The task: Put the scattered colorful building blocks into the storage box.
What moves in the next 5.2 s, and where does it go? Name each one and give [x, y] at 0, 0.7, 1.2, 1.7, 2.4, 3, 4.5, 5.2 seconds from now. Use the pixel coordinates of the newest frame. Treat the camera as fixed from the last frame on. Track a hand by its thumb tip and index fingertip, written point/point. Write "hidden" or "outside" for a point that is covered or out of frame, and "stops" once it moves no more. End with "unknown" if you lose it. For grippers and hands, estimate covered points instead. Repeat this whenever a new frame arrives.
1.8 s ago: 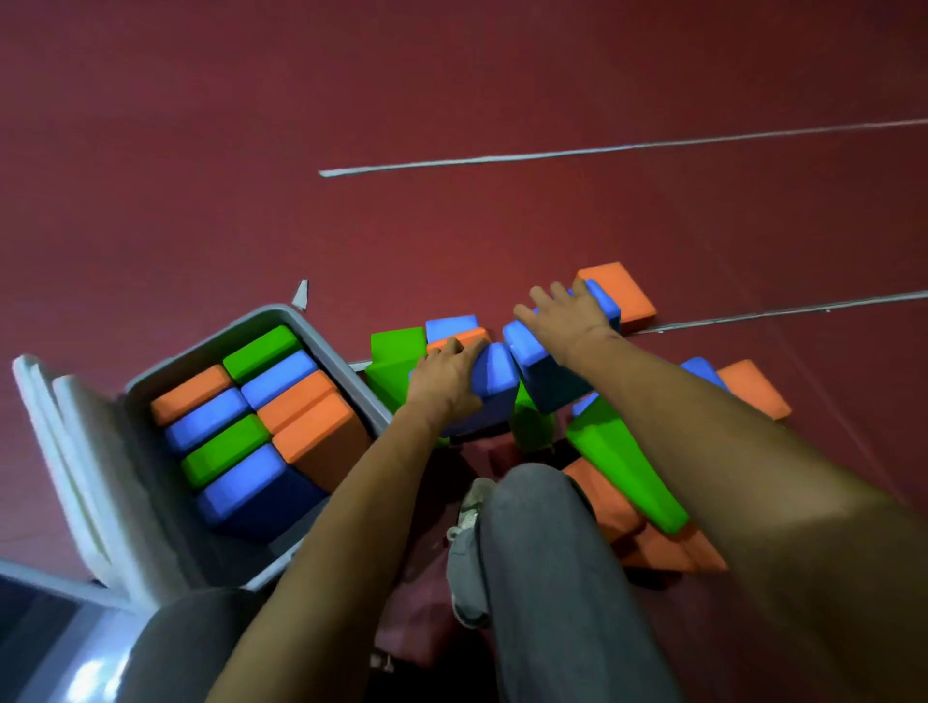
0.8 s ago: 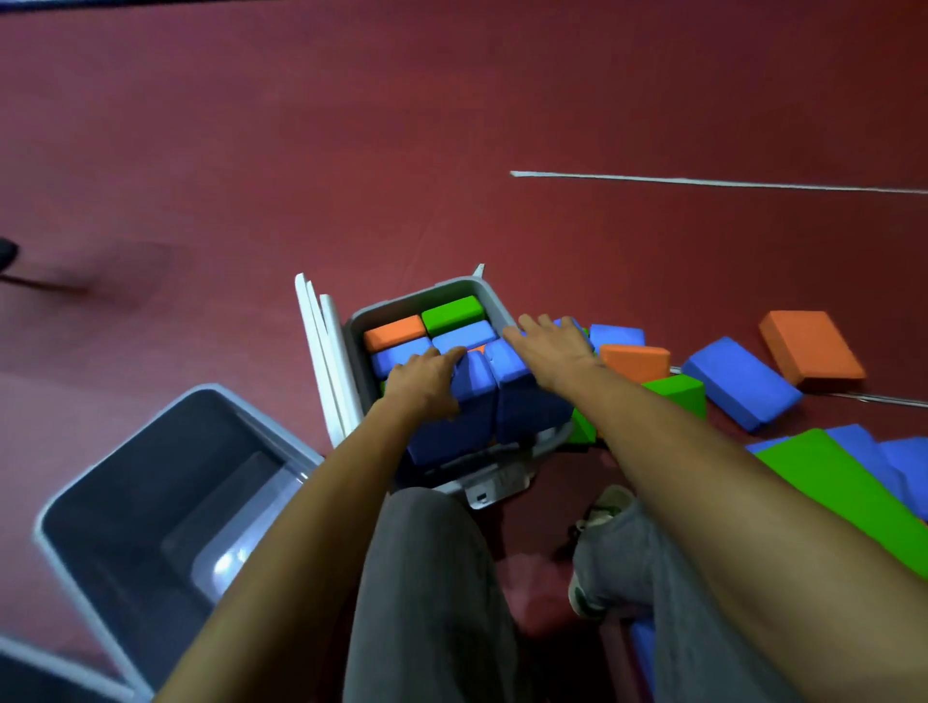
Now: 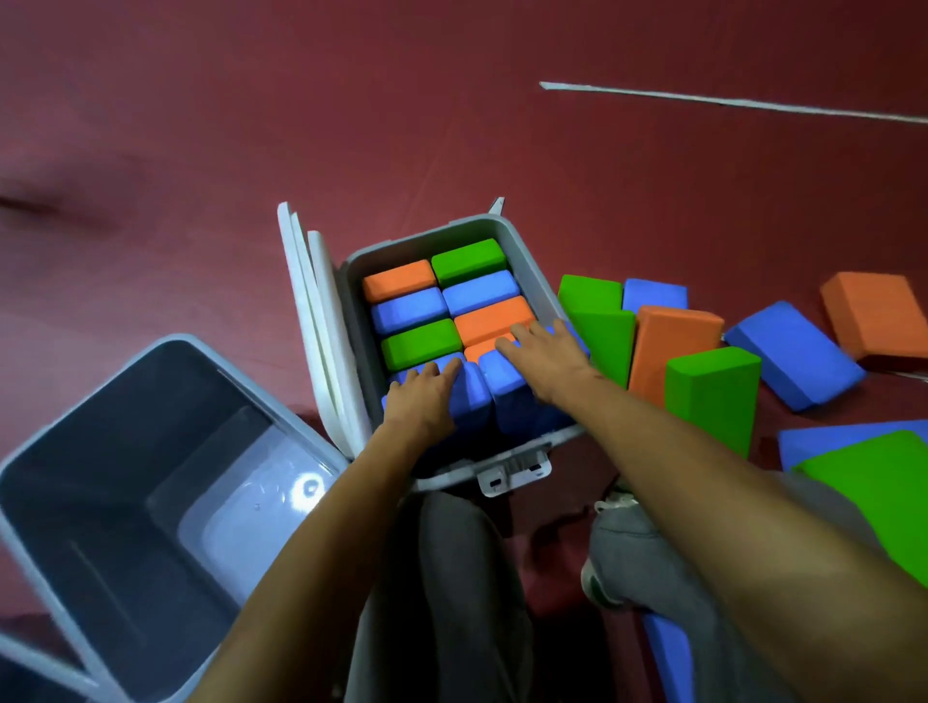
left hand: [448, 422]/[453, 361] [464, 443]/[455, 372] [477, 432]/[452, 363] [479, 436]/[451, 364] [478, 437]/[451, 364] [478, 434]/[454, 366] [467, 375]/[439, 349] [465, 360]/[437, 333]
right hand: [544, 377]/[507, 340] [530, 422]/[496, 339] [524, 414]/[493, 336] [526, 412]/[498, 342] [548, 411]/[528, 387] [517, 386]/[504, 370] [480, 367]/[486, 334] [474, 344]/[476, 310]

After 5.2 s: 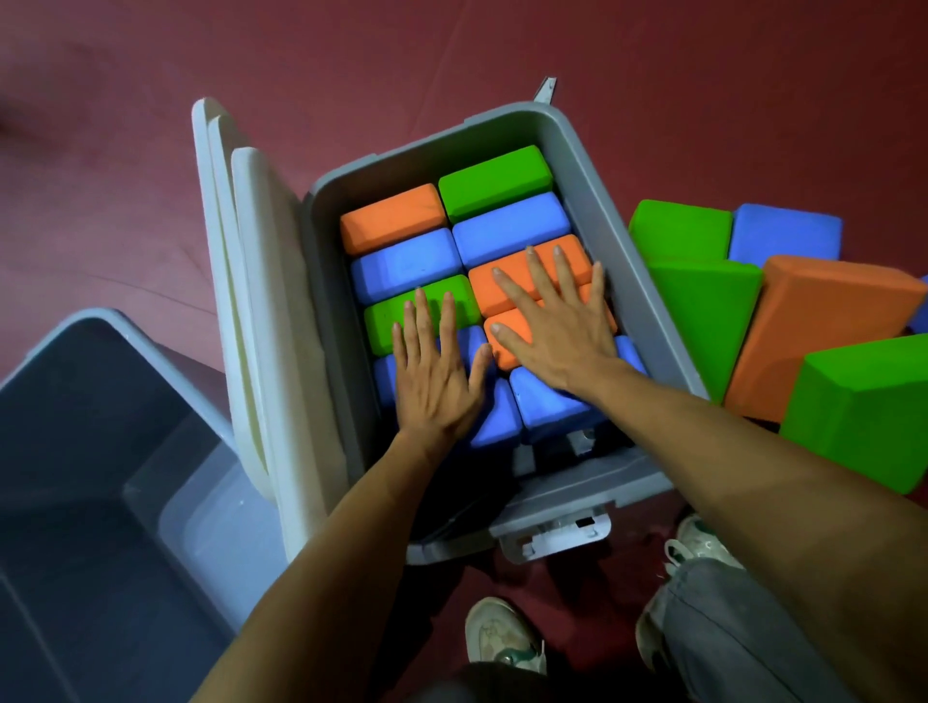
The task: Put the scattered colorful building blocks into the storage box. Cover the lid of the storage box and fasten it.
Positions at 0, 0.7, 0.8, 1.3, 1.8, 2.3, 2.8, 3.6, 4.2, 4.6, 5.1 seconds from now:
white storage box lid: [245, 312] [245, 312] [245, 312] [245, 312] [245, 312] [242, 378] [254, 363] [190, 299] [59, 201] [172, 143] [653, 294]
left hand: [486, 349]/[444, 304] [481, 343]/[445, 300] [481, 343]/[445, 300] [478, 354]/[447, 300] [335, 445]/[320, 361] [236, 602]/[220, 502] [240, 470]/[241, 475] [177, 438]/[225, 427] [78, 423]/[70, 383] unknown
right hand: [499, 324]/[504, 267] [525, 294]/[524, 243] [539, 293]/[532, 242] [510, 335]/[535, 270] [350, 450]/[355, 345] [269, 591]/[324, 466] [272, 524]/[247, 436] [88, 411]/[178, 407] [65, 344]/[41, 336] unknown

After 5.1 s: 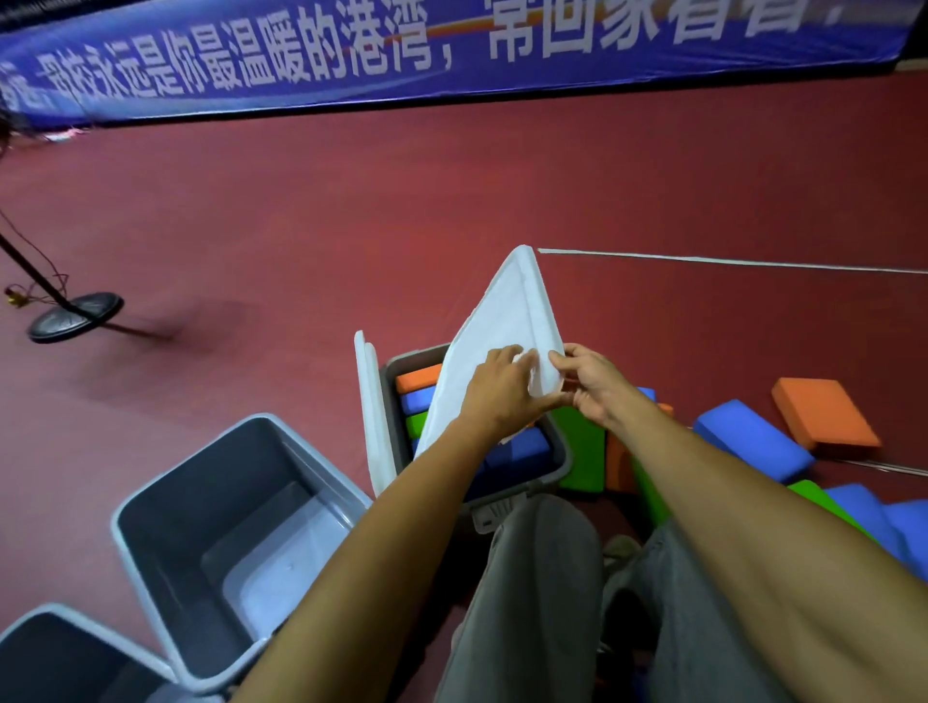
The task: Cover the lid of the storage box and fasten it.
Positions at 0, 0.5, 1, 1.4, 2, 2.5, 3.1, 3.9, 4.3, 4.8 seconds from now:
white storage box lid: [493, 348] [455, 370] [458, 379] [463, 413] [477, 416] stops
left hand: [567, 394]/[533, 354] [507, 459]/[505, 371] [507, 454]/[523, 385] [514, 479]/[530, 429] [517, 489]/[549, 444] [520, 492]/[549, 452] [516, 521]/[500, 450] [504, 500]/[501, 450] [502, 499]/[500, 450] [506, 495]/[501, 465]
right hand: [546, 356]/[542, 352] [522, 374]/[515, 369] [539, 384]/[532, 378] [550, 423]/[540, 418] [554, 434]/[573, 448] [556, 440]/[573, 459] [522, 451]/[523, 492] [524, 450]/[526, 478] [525, 449]/[525, 475] [499, 445]/[496, 456]

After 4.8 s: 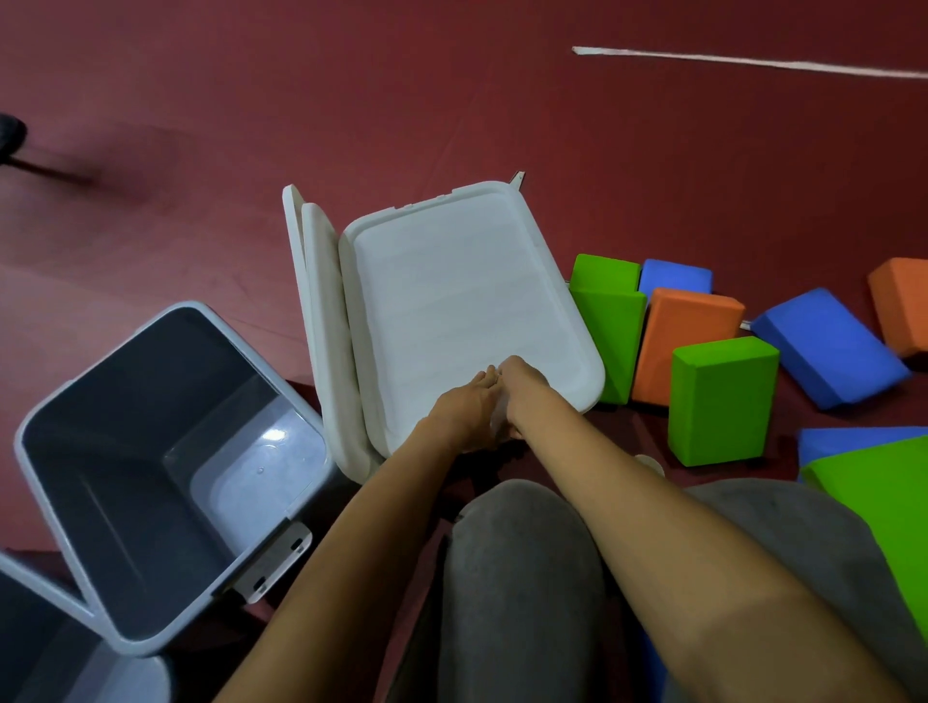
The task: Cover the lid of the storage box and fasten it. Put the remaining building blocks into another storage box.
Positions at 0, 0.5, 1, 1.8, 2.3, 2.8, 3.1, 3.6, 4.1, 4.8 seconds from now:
white storage box lid: [464, 319] [466, 321] [474, 334] [479, 333] [474, 328] [470, 327] [468, 330] [465, 318] stops
orange foam block: [684, 333] [684, 333] [684, 333] [684, 333] [684, 333] [684, 333] [684, 333] [684, 333] [684, 333] [671, 351]
left hand: [505, 430]/[501, 385] [462, 343]/[453, 305] [410, 249]/[402, 224] [462, 212]/[437, 207] [461, 207]/[425, 205] [461, 205]/[430, 206] [447, 212]/[424, 191] [487, 262]/[479, 229] [611, 312]/[626, 256] [629, 339]/[629, 296]
right hand: [499, 369]/[493, 384] [439, 299]/[456, 281] [426, 282]/[448, 246] [429, 279]/[449, 242] [433, 279]/[450, 244] [433, 287]/[450, 245] [428, 283]/[450, 250] [483, 299]/[488, 253] [645, 318]/[651, 269] [687, 341]/[696, 291]

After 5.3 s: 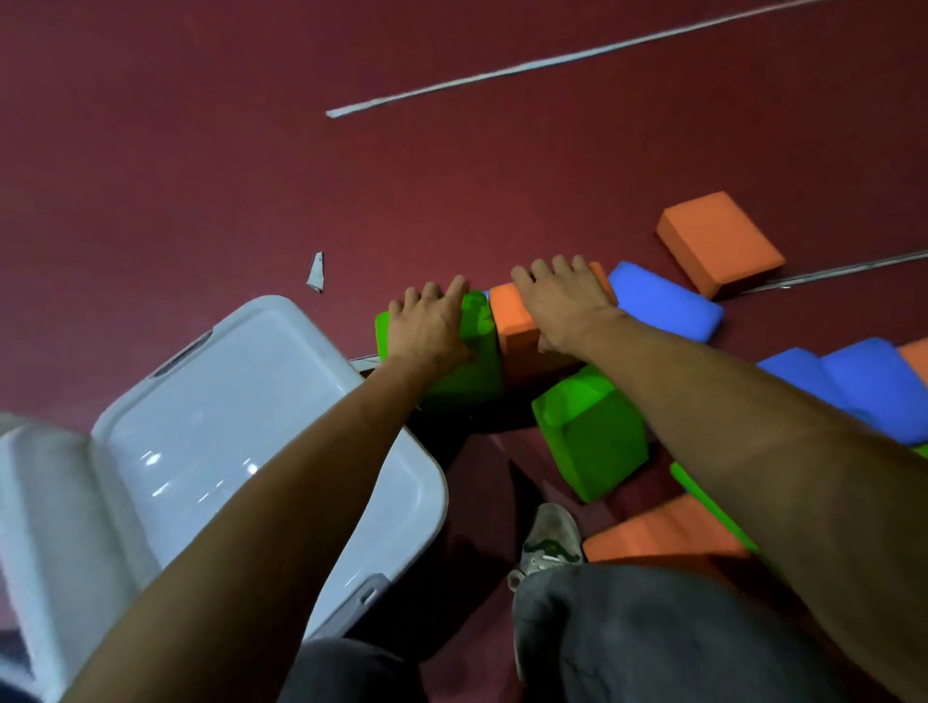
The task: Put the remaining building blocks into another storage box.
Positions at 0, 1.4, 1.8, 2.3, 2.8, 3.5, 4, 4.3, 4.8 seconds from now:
chipped green foam block: [442, 351] outside outside outside outside outside outside outside outside
orange foam block: [548, 322] outside outside outside outside outside outside [8, 678] [7, 674]

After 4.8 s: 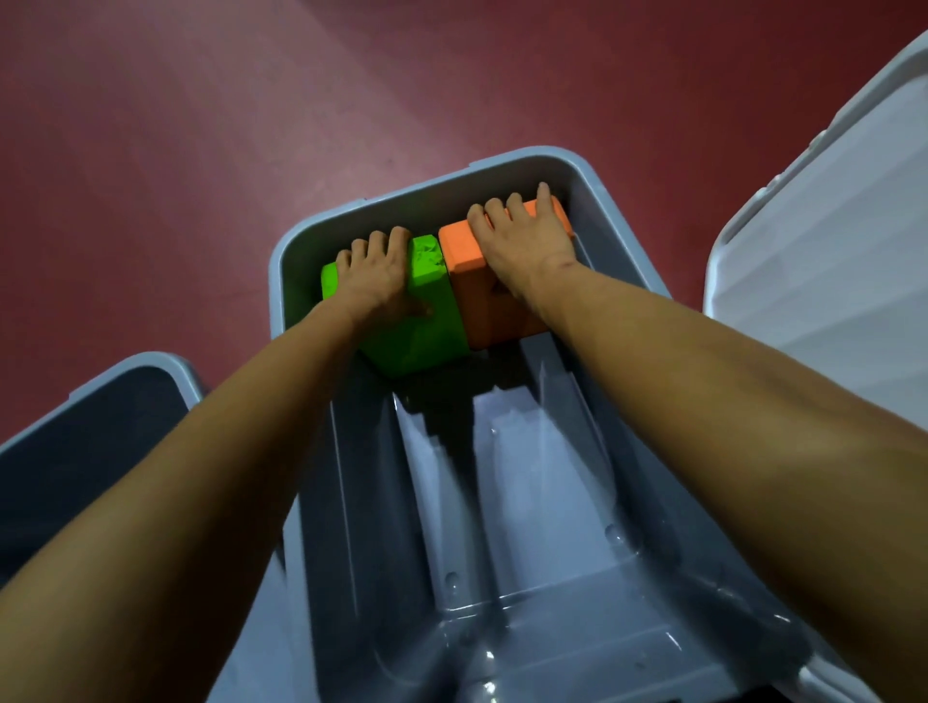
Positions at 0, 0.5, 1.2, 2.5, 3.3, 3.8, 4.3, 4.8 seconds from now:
left hand: [429, 312]/[401, 241] [420, 303]/[407, 225] [699, 364]/[676, 225] outside outside outside unknown
right hand: [510, 260]/[479, 199] [531, 284]/[495, 202] [741, 371]/[747, 228] outside unknown

